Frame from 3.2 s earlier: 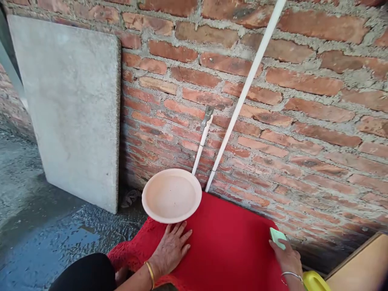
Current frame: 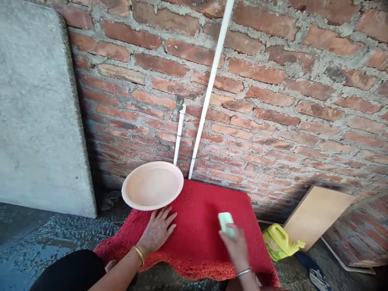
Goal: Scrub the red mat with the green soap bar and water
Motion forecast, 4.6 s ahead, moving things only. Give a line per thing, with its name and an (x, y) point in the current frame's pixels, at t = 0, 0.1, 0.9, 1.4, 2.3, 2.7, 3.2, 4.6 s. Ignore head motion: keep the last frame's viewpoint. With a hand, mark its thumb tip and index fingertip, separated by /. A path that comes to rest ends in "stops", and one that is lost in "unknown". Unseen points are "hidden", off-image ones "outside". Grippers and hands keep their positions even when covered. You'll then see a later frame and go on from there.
pale green soap bar: hidden (187, 238) (246, 252) (247, 247) (250, 238) (166, 230) (177, 227) hidden
left hand: (173, 224)/(177, 213) (173, 223)/(177, 213) (173, 223)/(177, 213) (174, 222)/(177, 213) (148, 222)/(152, 215) (137, 222)/(140, 212) (137, 223)/(141, 214) (141, 211)/(133, 209)

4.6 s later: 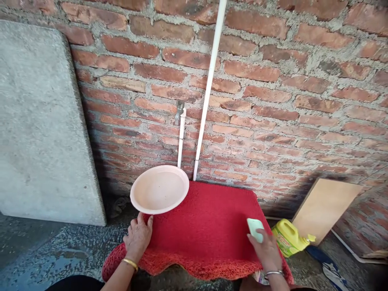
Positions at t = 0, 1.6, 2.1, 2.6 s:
pale green soap bar: hidden (241, 231) (252, 222) (192, 192)
left hand: (149, 216)/(141, 214) (150, 214)/(144, 215) (151, 187)/(154, 181) unknown

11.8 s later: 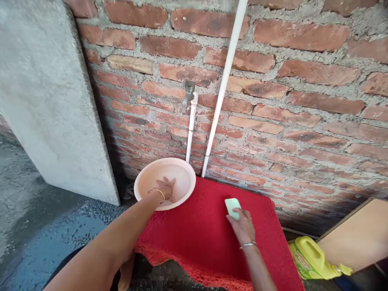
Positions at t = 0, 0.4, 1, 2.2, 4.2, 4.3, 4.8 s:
pale green soap bar: (233, 209) (254, 221) (257, 233) (272, 248) (261, 247) (247, 240) (207, 226)
right hand: (230, 216)/(232, 212) (248, 227)/(252, 225) (253, 241)/(256, 236) (262, 255)/(267, 252) (254, 256)/(257, 251) (241, 252)/(244, 246) (203, 238)/(205, 231)

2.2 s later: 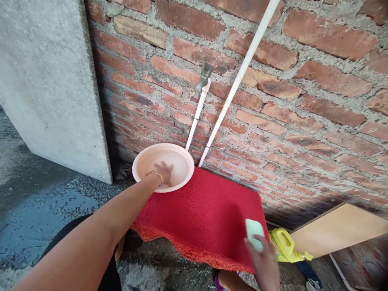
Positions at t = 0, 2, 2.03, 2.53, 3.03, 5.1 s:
pale green soap bar: (255, 234) (245, 232) (234, 226) (199, 211) hidden (253, 221)
right hand: (245, 239)/(249, 238) (239, 239)/(242, 236) (228, 235)/(231, 231) (195, 220)/(197, 215) unknown

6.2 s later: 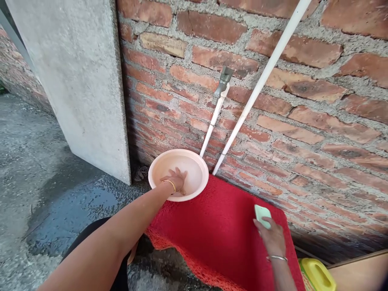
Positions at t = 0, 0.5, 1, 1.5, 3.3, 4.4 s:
pale green soap bar: (263, 217) (224, 189) (270, 214) (217, 178) (278, 231) (211, 188)
right hand: (257, 219)/(262, 219) (219, 195)/(222, 192) (266, 213)/(268, 216) (215, 184)/(216, 181) (273, 233)/(275, 234) (205, 194)/(209, 192)

